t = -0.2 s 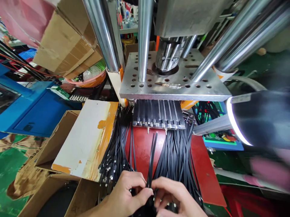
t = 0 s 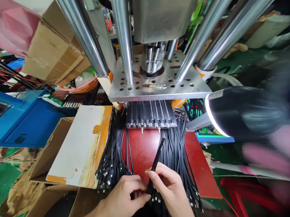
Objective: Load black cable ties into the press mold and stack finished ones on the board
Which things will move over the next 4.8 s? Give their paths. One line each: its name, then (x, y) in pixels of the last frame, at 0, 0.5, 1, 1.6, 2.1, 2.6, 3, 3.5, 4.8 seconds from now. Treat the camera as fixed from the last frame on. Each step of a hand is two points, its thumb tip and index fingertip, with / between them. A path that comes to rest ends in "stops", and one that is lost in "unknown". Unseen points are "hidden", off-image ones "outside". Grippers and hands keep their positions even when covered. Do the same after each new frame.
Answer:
pair of black cable ties: (155, 163) (151, 168) (150, 162) (161, 118) (156, 113) (160, 114) (159, 113) (158, 113) (160, 111)
left hand: (149, 193)/(148, 196) (154, 158)/(156, 162) (160, 159)/(151, 157) (152, 106)/(149, 111) (152, 129)/(155, 121) (161, 136)/(159, 120) (157, 113)/(156, 103) (154, 107)/(153, 103) (116, 141)/(116, 149)
right hand: (150, 169)/(150, 183) (151, 174)/(147, 174) (149, 166)/(148, 173) (160, 135)/(169, 144) (154, 106)/(157, 113) (162, 110)/(158, 109) (164, 106)/(155, 101) (165, 112)/(156, 104) (174, 158)/(178, 162)

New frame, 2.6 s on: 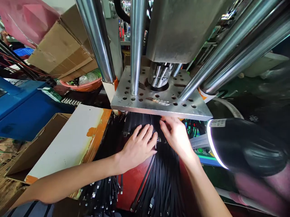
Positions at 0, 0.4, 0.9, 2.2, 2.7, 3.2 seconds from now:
black cable tie: hidden hidden hidden hidden (169, 170) (184, 168)
black cable tie: hidden hidden hidden hidden (146, 179) (153, 171)
left hand: (155, 151)/(156, 134) (155, 127)/(155, 116) (153, 119)/(152, 115) (109, 149)/(107, 157) (145, 208)/(136, 212) (158, 188)/(156, 198)
right hand: (160, 124)/(157, 123) (162, 120)/(155, 114) (162, 127)/(155, 117) (166, 177)/(169, 182) (168, 178)/(171, 171) (172, 184)/(173, 191)

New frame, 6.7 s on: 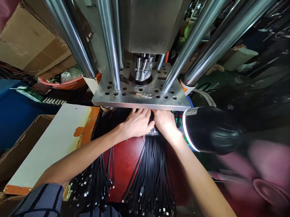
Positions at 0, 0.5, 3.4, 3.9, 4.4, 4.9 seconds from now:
left hand: (153, 122)/(150, 112) (152, 125)/(153, 118) (82, 212)/(84, 211) (96, 161)/(94, 172) (95, 128)/(95, 132) (96, 127)/(96, 131)

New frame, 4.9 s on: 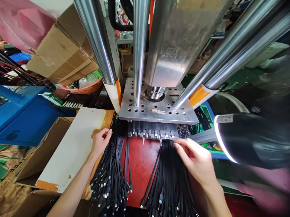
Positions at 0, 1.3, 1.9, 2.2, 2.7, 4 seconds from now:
right hand: (175, 145)/(174, 143) (173, 136)/(172, 138) (173, 131)/(173, 135) (175, 134)/(171, 134) (180, 139)/(171, 127) (192, 154)/(190, 144)

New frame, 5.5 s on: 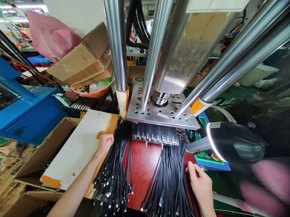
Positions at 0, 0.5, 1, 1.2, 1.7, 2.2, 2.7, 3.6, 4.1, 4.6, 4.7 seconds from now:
bunch of molded black cable ties: (155, 133) (155, 133) (150, 129) (148, 131) outside outside outside (85, 145) (87, 149) stops
black cable tie with metal tip: hidden hidden hidden hidden hidden hidden hidden (130, 156) (141, 169) (131, 187) (131, 169)
thin black plastic runner: hidden hidden hidden (161, 127) (161, 188) hidden hidden hidden hidden hidden hidden
left hand: (110, 141)/(112, 145) (111, 140)/(114, 144) (112, 138)/(115, 141) (114, 135)/(118, 135) outside outside outside (92, 166)/(94, 153) (135, 196)/(139, 184) (132, 184)/(137, 180) (133, 182)/(140, 183)
right hand: (188, 163)/(187, 172) (170, 136)/(168, 128) (160, 113)/(156, 113) (170, 135)/(168, 131) (178, 212)/(171, 209) outside outside/(120, 206) (134, 179)/(134, 183) (145, 214)/outside (142, 212)/outside (144, 203)/(148, 211)

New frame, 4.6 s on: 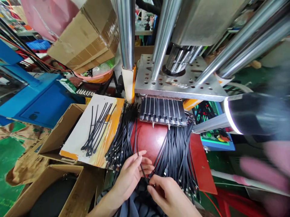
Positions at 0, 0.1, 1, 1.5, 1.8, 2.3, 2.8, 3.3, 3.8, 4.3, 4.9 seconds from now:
black cable tie with metal tip: (140, 160) (139, 145) (147, 147) (152, 148) (153, 166) (156, 160) (152, 160) (152, 161) (147, 153) (146, 108) (146, 112)
black cable tie with metal tip: hidden hidden (160, 154) (166, 158) (156, 168) (159, 160) (161, 164) (156, 162) (151, 151) (149, 107) (149, 110)
left hand: (142, 157)/(145, 154) (143, 155)/(148, 157) (150, 160)/(153, 168) (153, 161)/(157, 168) (156, 160)/(162, 169) (155, 161)/(157, 154) (157, 150)/(156, 153) (158, 155)/(159, 158) (155, 137)/(156, 140) (145, 98)/(146, 97) (143, 118)/(148, 116)
right hand: (150, 179)/(152, 186) (151, 173)/(156, 179) (160, 165)/(161, 171) (167, 168)/(172, 176) (154, 199)/(158, 205) (150, 166)/(147, 171) (156, 167)/(150, 167) (151, 164)/(147, 166) (146, 158)/(151, 169) (149, 108)/(157, 117) (147, 102)/(148, 103)

